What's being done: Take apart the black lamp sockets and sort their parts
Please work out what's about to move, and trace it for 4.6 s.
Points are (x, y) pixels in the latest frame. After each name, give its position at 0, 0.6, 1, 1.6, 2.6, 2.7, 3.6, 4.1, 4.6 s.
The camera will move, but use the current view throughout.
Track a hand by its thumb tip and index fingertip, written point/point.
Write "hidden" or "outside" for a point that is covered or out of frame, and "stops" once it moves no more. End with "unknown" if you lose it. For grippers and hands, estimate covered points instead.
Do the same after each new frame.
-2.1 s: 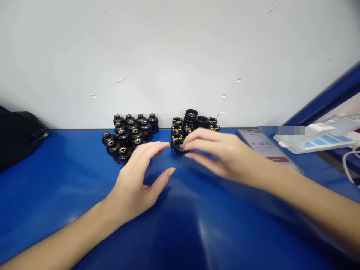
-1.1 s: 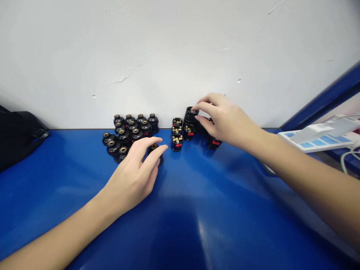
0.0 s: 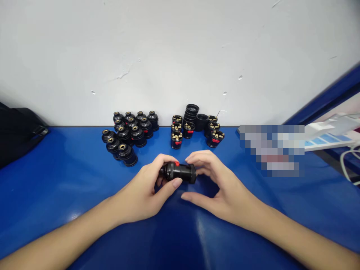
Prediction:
right hand: (186, 189)/(188, 165) (190, 184)/(185, 161) (188, 190)/(186, 159) (189, 181)/(184, 164) (190, 182)/(187, 167) (190, 182)/(186, 168) (194, 179)/(190, 160) stops

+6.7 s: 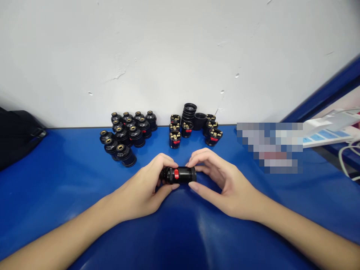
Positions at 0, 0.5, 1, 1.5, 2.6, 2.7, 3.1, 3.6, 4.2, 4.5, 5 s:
black socket body with red switch: (182, 175) (183, 174) (182, 172) (182, 170) (181, 171) (181, 171) (181, 172) (181, 172) (179, 168) stops
black threaded ring: (193, 174) (194, 174) (193, 173) (193, 170) (192, 170) (193, 171) (192, 171) (192, 171) (196, 167) (206, 169) (206, 170)
left hand: (175, 184)/(177, 172) (174, 183)/(176, 170) (175, 182)/(176, 168) (176, 180)/(177, 167) (177, 179)/(176, 170) (177, 180)/(176, 169) (177, 181)/(176, 170) (177, 181)/(175, 171) (175, 176)/(172, 167) stops
right hand: (191, 181)/(190, 169) (191, 184)/(190, 168) (192, 182)/(190, 166) (189, 178)/(189, 164) (190, 176)/(190, 167) (191, 179)/(191, 171) (189, 178)/(187, 167) (190, 178)/(188, 167) (189, 178)/(192, 157) (197, 163)/(200, 166) (196, 160)/(208, 168)

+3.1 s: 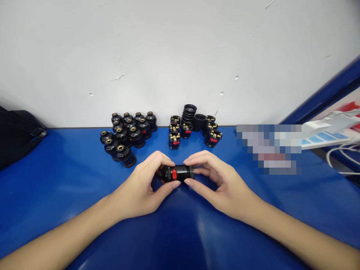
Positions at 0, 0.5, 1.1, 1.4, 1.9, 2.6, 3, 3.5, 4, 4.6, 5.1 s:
black threaded ring: (191, 172) (191, 172) (195, 168) (205, 170) (205, 171) (203, 123) (206, 114) (202, 110) (200, 114) stops
right hand: (188, 179)/(186, 168) (189, 179)/(187, 168) (188, 179)/(191, 158) (196, 164)/(199, 167) (195, 161)/(208, 170) (204, 128)/(206, 132) (203, 113)/(205, 114) (203, 112)/(203, 115) (201, 115)/(201, 118) (200, 127)/(199, 129) (205, 123)/(200, 116)

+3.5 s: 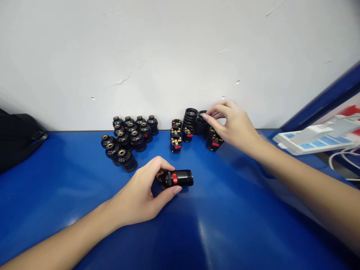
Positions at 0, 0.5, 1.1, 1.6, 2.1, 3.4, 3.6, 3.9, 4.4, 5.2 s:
black socket body with red switch: (183, 178) (183, 178) (183, 178) (183, 178) (183, 179) (183, 177) (180, 175) (182, 182) (187, 184) (191, 169)
left hand: (177, 187)/(174, 175) (177, 186)/(174, 176) (177, 186)/(174, 176) (177, 187)/(174, 175) (178, 187)/(174, 176) (178, 185)/(175, 174) (176, 183)/(175, 172) (171, 174)/(172, 175) (175, 179)/(175, 176) (173, 178)/(172, 167)
right hand: (204, 117)/(205, 119) (203, 119)/(203, 122) (203, 131)/(201, 133) (207, 127)/(202, 120) (205, 127)/(199, 121) (196, 136)/(195, 138) (181, 172)/(181, 180) (178, 193)/(175, 183) (184, 188)/(180, 179) (192, 180)/(210, 190)

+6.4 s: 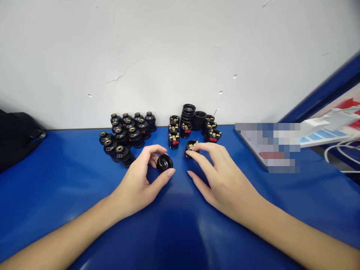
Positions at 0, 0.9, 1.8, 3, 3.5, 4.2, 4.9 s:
black socket body with red switch: (192, 149) (199, 133) hidden (199, 131) stops
black domed socket cap: (164, 164) (170, 164) (187, 123) (189, 104) stops
black lamp socket with red switch: (124, 155) (124, 155) hidden (145, 158) (165, 162) (173, 169) (173, 169)
left hand: (170, 169)/(166, 153) (174, 170)/(170, 151) (148, 153)/(151, 144) (151, 157)/(158, 148) (167, 162)/(167, 154) (175, 178)/(178, 161) (176, 180)/(179, 164)
right hand: (194, 167)/(187, 155) (191, 163)/(188, 144) (199, 133)/(189, 134) (199, 110)/(191, 110) (179, 181)/(178, 161) (185, 168)/(182, 166) (183, 178)/(184, 163)

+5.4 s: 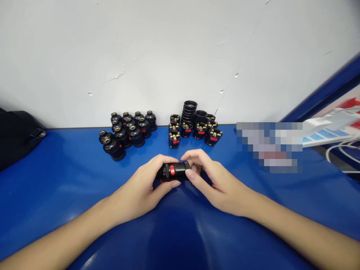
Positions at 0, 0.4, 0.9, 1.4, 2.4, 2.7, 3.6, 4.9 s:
right hand: (186, 174)/(182, 164) (186, 178)/(180, 161) (186, 174)/(179, 162) (184, 183)/(179, 159) (187, 174)/(180, 159) (187, 173)/(180, 159) (187, 177)/(181, 159) (190, 169)/(181, 162)

